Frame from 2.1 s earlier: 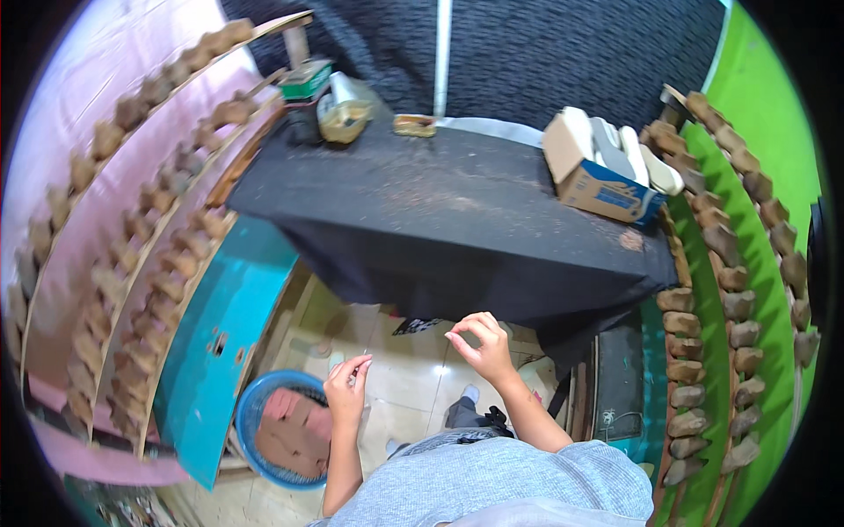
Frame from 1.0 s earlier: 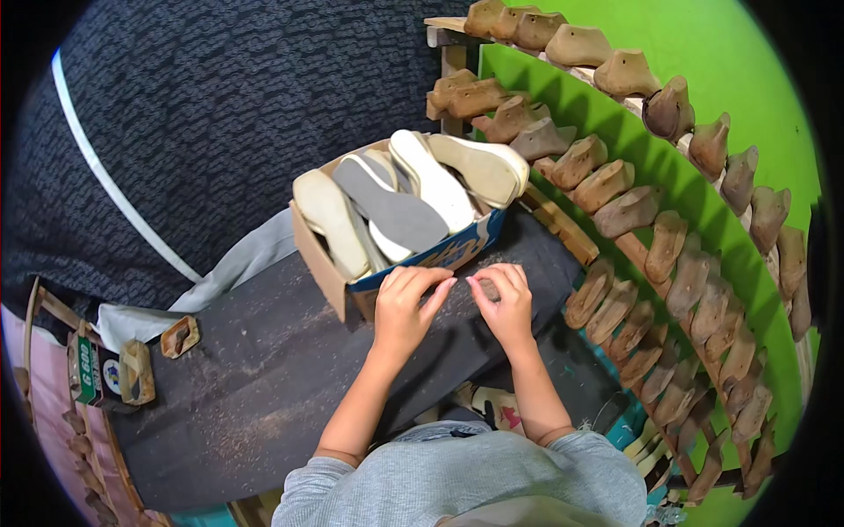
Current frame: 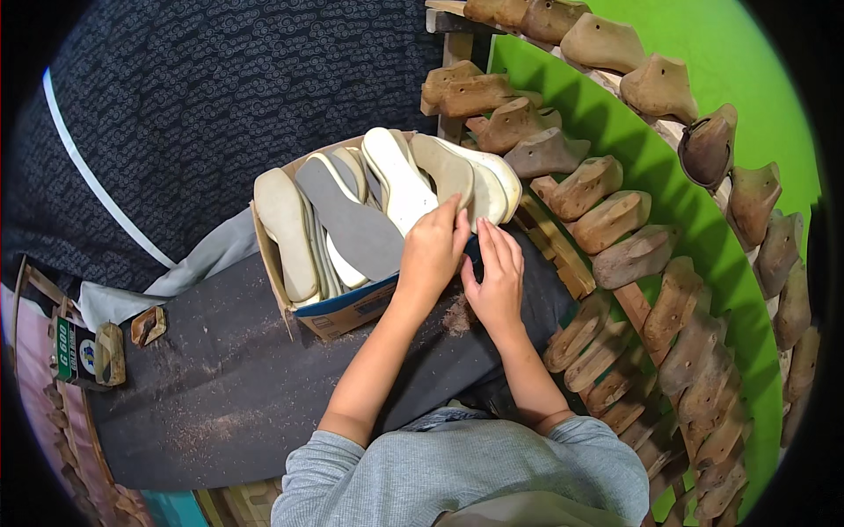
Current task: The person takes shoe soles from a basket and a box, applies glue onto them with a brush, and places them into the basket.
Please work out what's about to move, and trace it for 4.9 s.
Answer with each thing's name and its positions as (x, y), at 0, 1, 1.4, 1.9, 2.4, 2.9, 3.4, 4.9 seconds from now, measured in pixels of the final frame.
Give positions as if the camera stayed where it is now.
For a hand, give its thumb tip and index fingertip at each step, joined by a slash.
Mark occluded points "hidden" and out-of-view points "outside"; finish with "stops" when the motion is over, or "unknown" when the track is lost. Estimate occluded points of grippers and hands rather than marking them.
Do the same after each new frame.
pink insole with red lettering and beige back: (444, 170) (209, 410) (160, 433) (158, 430) (153, 423) (156, 419) (152, 423) (144, 425)
glue brush with dark red handle: (150, 324) (150, 324) (150, 324) (150, 324) (150, 324) (157, 325) (147, 325) (112, 420)
left hand: (463, 215)/(454, 199) (163, 432)/(170, 415) (149, 462)/(145, 438) (148, 454)/(152, 413) (130, 439)/(135, 401) (134, 421)/(143, 394) (131, 423)/(140, 398) (127, 425)/(132, 405)
right hand: (471, 261)/(482, 220) (257, 417)/(224, 413) (201, 448)/(175, 439) (194, 450)/(177, 434) (175, 421)/(171, 416) (163, 333)/(156, 319) (153, 326)/(148, 319) (129, 430)/(115, 421)

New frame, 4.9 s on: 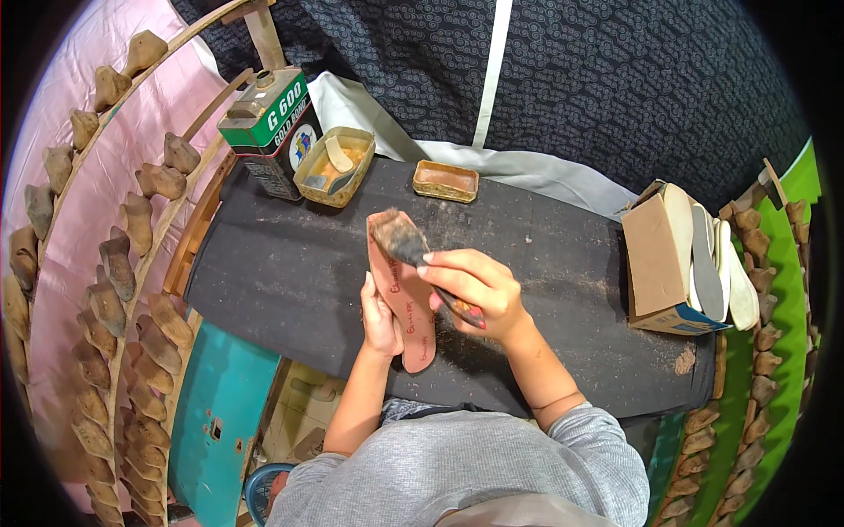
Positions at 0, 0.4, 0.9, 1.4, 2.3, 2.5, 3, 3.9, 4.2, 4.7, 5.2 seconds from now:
pink insole with red lettering and beige back: (404, 290) (401, 287) (392, 283) (381, 277) (351, 272) (353, 268) (376, 276) (372, 278) (379, 278) (381, 280) (369, 275)
glue brush with dark red handle: (426, 269) (421, 272) (403, 282) (411, 306) (416, 337) (402, 316) (428, 292) (425, 313) (427, 329) (468, 186) (461, 182)
left hand: (366, 273)/(409, 257) (360, 269)/(403, 253) (350, 262)/(398, 241) (337, 260)/(386, 237) (309, 260)/(354, 227) (303, 259)/(349, 223) (327, 257)/(388, 240) (328, 253)/(389, 237) (332, 254)/(389, 237) (339, 259)/(385, 240) (329, 263)/(374, 241)
right hand: (428, 296)/(426, 274) (425, 303)/(419, 278) (423, 319)/(409, 298) (426, 332)/(413, 313) (429, 349)/(411, 332) (426, 349)/(407, 331) (436, 316)/(427, 293) (435, 333)/(423, 316) (438, 347)/(424, 330) (477, 194)/(469, 180) (464, 183)/(462, 176)

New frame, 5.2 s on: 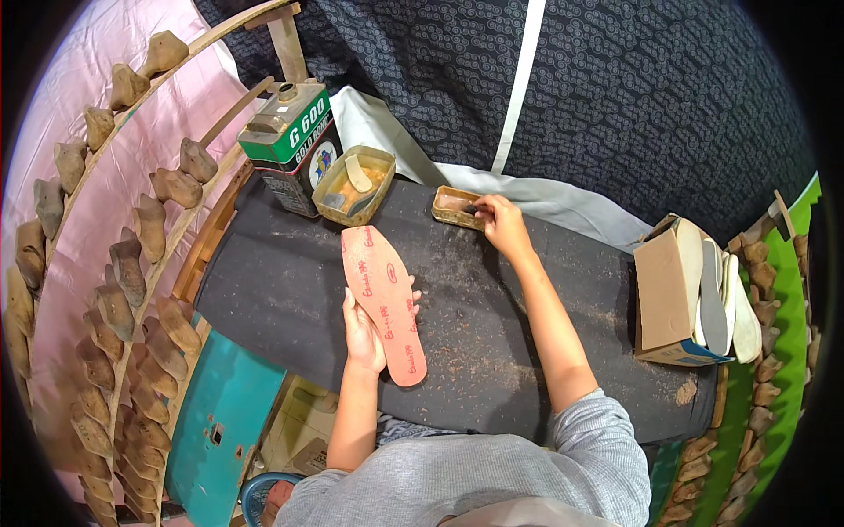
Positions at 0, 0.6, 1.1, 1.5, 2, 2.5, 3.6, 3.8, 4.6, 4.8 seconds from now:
pink insole with red lettering and beige back: (385, 302) (387, 294) (385, 297) (385, 302) (371, 298) (353, 289) (362, 292) (352, 288) (339, 287) (326, 289)
glue brush with dark red handle: (480, 211) (493, 229) (444, 310) (435, 324) (429, 340) (421, 358) (408, 334) (409, 359) (413, 362) (417, 385)
left hand: (345, 288)/(391, 268) (354, 286)/(394, 263) (349, 289)/(389, 267) (346, 294)/(388, 273) (336, 291)/(379, 265) (316, 289)/(359, 255) (320, 287)/(367, 256) (314, 285)/(359, 255) (295, 289)/(338, 249) (284, 287)/(322, 246)
right hand: (482, 211)/(481, 204) (495, 242)/(492, 225) (453, 328)/(443, 311) (443, 342)/(435, 325) (439, 363)/(429, 345) (435, 375)/(421, 359) (427, 367)/(409, 348) (428, 383)/(410, 367) (423, 387)/(412, 373) (429, 404)/(414, 390)

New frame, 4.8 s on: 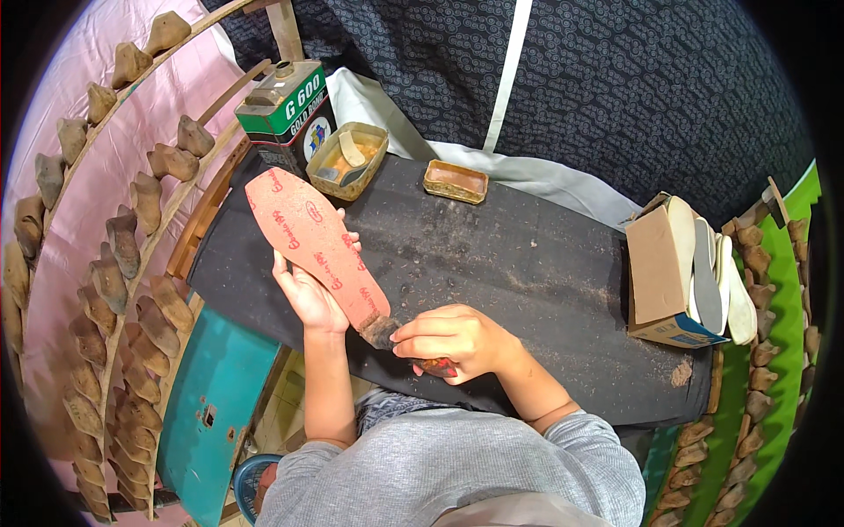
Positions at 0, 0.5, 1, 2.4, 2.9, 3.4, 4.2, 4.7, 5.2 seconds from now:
pink insole with red lettering and beige back: (316, 250) (320, 251) (330, 252) (352, 260) (409, 279) (400, 276) (344, 246) (344, 254) (337, 255)
glue brush with dark red handle: (406, 345) (409, 338) (420, 305) (434, 339) (447, 247) (440, 271) (409, 346) (419, 340) (412, 349)
left hand: (275, 248)/(314, 209) (278, 251)/(315, 212) (287, 249)/(324, 211) (311, 260)/(347, 224) (371, 265)/(412, 248) (364, 263)/(402, 251) (306, 241)/(346, 212) (306, 248)/(346, 220) (300, 252)/(332, 220)
right hand: (419, 366)/(402, 349) (426, 353)/(407, 341) (428, 334)/(416, 315) (448, 354)/(434, 341) (445, 277)/(443, 258) (442, 293)/(437, 276) (424, 361)/(408, 349) (429, 355)/(417, 342) (432, 363)/(411, 352)

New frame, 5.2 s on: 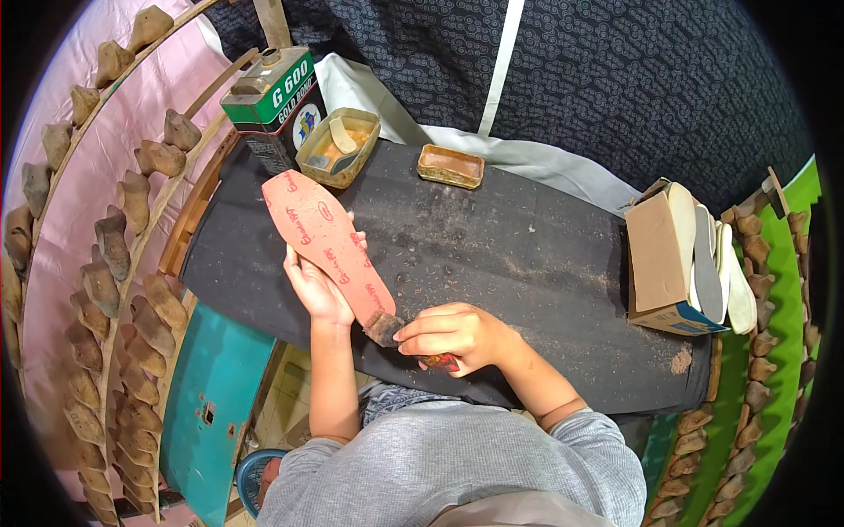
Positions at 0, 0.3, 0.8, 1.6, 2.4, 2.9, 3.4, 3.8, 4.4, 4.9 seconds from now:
pink insole with red lettering and beige back: (328, 246) (340, 246) (402, 267) (376, 265) (387, 255) (389, 311) (390, 476) outside outside (305, 483)
glue brush with dark red handle: (409, 343) (419, 332) (443, 208) (465, 168) stops
left hand: (290, 244)/(322, 210) (301, 242)/(341, 212) (365, 256)/(403, 239) (340, 251)/(388, 235) (344, 253)/(379, 230) (363, 329)/(323, 301) (385, 494)/(329, 493) outside outside (290, 490)/(276, 481)
right hand: (429, 356)/(408, 346) (435, 350)/(414, 340) (453, 229)/(446, 210) (467, 175)/(467, 159) (416, 325)/(433, 260) (447, 345)/(445, 310) (445, 462)/(428, 445) outside/(385, 524) outside (329, 487)/(322, 480)

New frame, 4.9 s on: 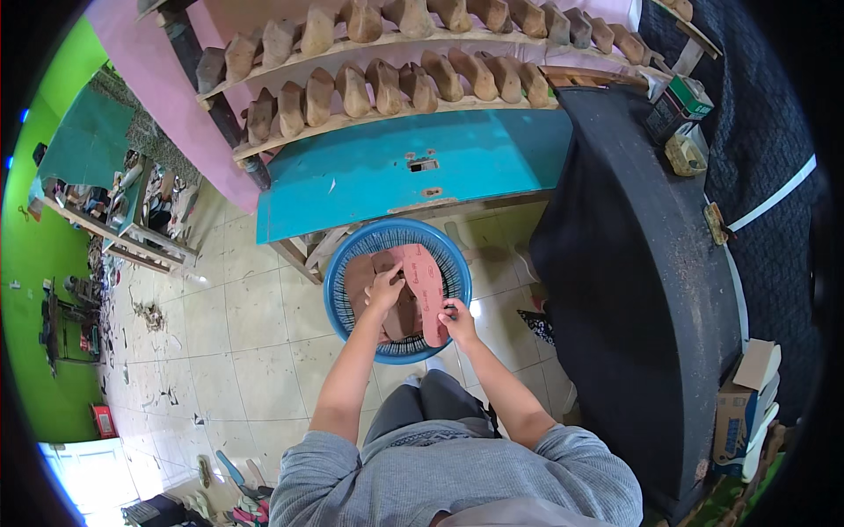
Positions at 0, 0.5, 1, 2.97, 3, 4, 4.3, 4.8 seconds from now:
gray insole with brown back: (764, 403) (764, 403) (764, 403) (764, 403) (764, 403) (768, 396) (772, 383) (758, 353)
left hand: (406, 281)/(401, 263) (407, 287)/(402, 269) (392, 299)/(390, 294) (742, 401)/(746, 401) (745, 403)/(749, 403) (748, 432)/(754, 429) (774, 380)/(779, 381) (766, 318)/(766, 305)
right hand: (437, 315)/(440, 303) (426, 299)/(433, 291) (435, 307)/(438, 303) (735, 436)/(737, 437) (738, 436)/(739, 437) (747, 442)/(750, 442) (750, 417)/(764, 416) (752, 381)/(769, 366)

